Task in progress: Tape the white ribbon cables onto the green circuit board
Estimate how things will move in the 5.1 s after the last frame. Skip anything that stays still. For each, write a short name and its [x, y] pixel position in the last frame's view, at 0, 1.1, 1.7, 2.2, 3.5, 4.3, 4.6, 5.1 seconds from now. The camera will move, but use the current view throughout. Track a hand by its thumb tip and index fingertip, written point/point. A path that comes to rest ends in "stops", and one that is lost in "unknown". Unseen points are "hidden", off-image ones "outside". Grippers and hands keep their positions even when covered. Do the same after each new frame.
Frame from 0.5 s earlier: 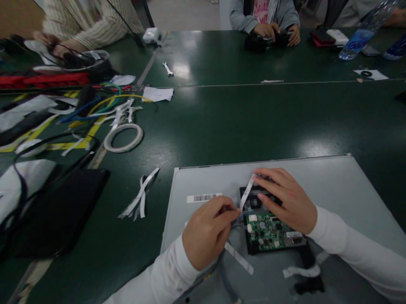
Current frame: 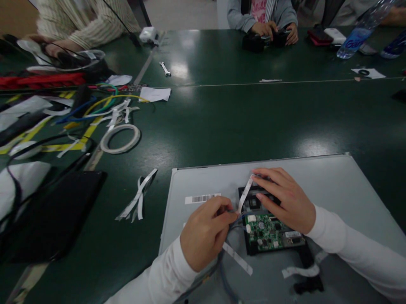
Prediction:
left hand: [228, 220]/[241, 218] [225, 220]/[241, 213] [227, 220]/[241, 214] [229, 221]/[239, 219] [230, 244]/[237, 203] [222, 232]/[233, 200] [221, 230]/[233, 200] [223, 228]/[235, 200]

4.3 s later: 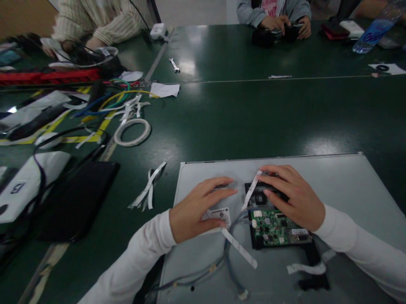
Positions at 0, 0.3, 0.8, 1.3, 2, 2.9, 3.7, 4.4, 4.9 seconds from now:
large gray metal panel: [291, 228] [291, 228] [291, 228] [291, 228] [284, 211] [273, 197] [277, 194] stops
white ribbon strip: [251, 190] [251, 189] [251, 185] [248, 158] stops
left hand: [227, 224]/[238, 194] [227, 222]/[239, 193] [228, 220]/[241, 193] [215, 286]/[223, 231] [219, 293]/[225, 224] [223, 238]/[232, 209] [228, 240]/[239, 209] [231, 260]/[242, 226] [231, 249]/[245, 219]
right hand: [269, 192]/[257, 179] [270, 192]/[258, 179] [272, 190]/[261, 176] outside/[339, 250] [338, 289]/[334, 234] [320, 264]/[313, 232] [298, 261]/[297, 231] [302, 275]/[299, 243] [297, 262]/[293, 232]

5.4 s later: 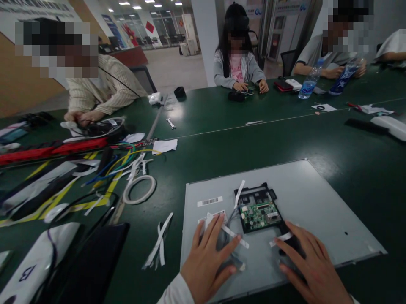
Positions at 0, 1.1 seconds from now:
left hand: [233, 266]/[241, 238] [227, 257]/[227, 226]
right hand: [286, 269]/[277, 243] [321, 283]/[301, 229]

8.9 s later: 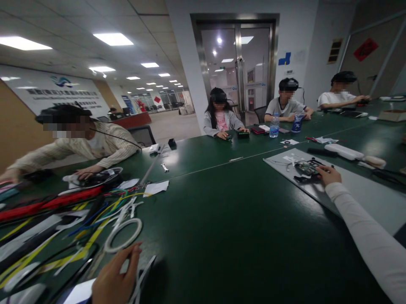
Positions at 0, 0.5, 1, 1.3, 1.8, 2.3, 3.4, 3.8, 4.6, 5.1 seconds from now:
green circuit board on black bracket with wires: hidden hidden hidden [243, 211] [236, 254] stops
long white ribbon strip: [289, 163] [264, 179] [234, 199] [212, 213] [206, 267] [208, 268] [186, 253] [185, 253] [161, 237] [169, 256]
white ribbon strip: [293, 155] [271, 167] [245, 180] [228, 189] [220, 226] stops
wavy white ribbon strip: hidden hidden hidden [262, 233] [266, 278] stops
left hand: [140, 251]/[140, 243] [143, 251]/[143, 244] [146, 252]/[146, 245] [149, 255]/[151, 245] [181, 269]/[188, 250] [186, 263]/[191, 246] [163, 259]/[164, 250] [163, 260]/[162, 254] [165, 259]/[164, 255] [169, 263]/[170, 265]

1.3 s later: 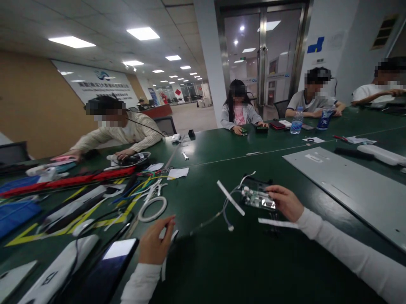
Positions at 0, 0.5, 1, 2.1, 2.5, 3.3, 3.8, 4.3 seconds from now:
green circuit board on black bracket with wires: [260, 199] [250, 237] stops
long white ribbon strip: [230, 198] [223, 243] [224, 244] [205, 228] [205, 228] [185, 211] [190, 229] [190, 218]
white ribbon strip: [246, 177] [236, 210] stops
wavy white ribbon strip: [278, 223] [279, 263] stops
left hand: [175, 225]/[175, 217] [201, 240]/[207, 226] [205, 236]/[209, 223] [186, 229]/[186, 223] [186, 230]/[185, 225] [188, 230]/[186, 227] [190, 234]/[191, 236] [189, 237]/[192, 233]
right hand: [273, 194]/[270, 188] [264, 225]/[258, 221] stops

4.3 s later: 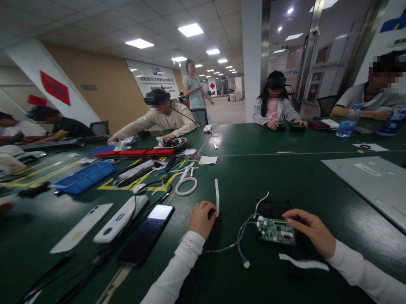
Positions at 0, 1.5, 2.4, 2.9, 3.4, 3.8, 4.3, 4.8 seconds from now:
white ribbon strip: [261, 200] [260, 200] [215, 200] [215, 199] [218, 201] stops
wavy white ribbon strip: [304, 263] [304, 263] [304, 263] [304, 263] [308, 263] [308, 261] [243, 201] [213, 197]
left hand: [215, 213]/[217, 210] [255, 210]/[256, 206] [212, 209]/[213, 207] [211, 210]/[215, 202] [286, 263]/[294, 261] [291, 264]/[298, 263] [238, 213]/[241, 207] [210, 206]/[211, 200]

